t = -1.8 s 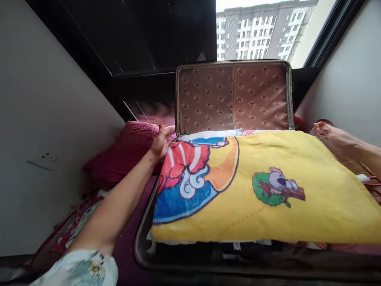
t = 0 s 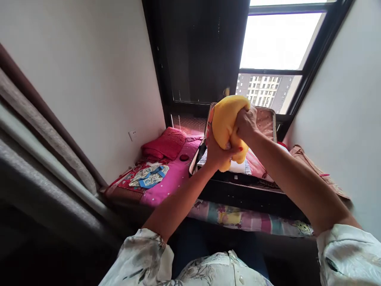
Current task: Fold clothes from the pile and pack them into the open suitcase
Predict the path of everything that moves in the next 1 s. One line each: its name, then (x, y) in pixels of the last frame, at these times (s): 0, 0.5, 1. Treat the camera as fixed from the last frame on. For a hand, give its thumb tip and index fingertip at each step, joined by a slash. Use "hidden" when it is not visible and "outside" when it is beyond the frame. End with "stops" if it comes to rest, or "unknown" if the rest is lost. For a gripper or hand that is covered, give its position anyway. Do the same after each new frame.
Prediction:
yellow cartoon blanket: (228, 127) (144, 147) (138, 175)
right hand: (230, 106)/(229, 104) (186, 161)/(188, 156) (230, 185)/(228, 183)

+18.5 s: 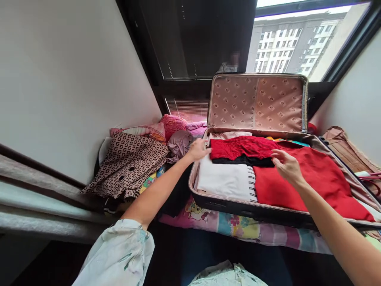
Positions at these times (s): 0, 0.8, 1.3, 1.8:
red and black folded clothes: (243, 150) (244, 149) (237, 130) (165, 151)
left hand: (209, 149)/(208, 142) (216, 154)/(222, 150) (209, 124)/(212, 120) (119, 149)/(134, 138)
right hand: (273, 159)/(269, 153) (264, 162)/(257, 150) (264, 131)/(264, 127) (207, 130)/(206, 126)

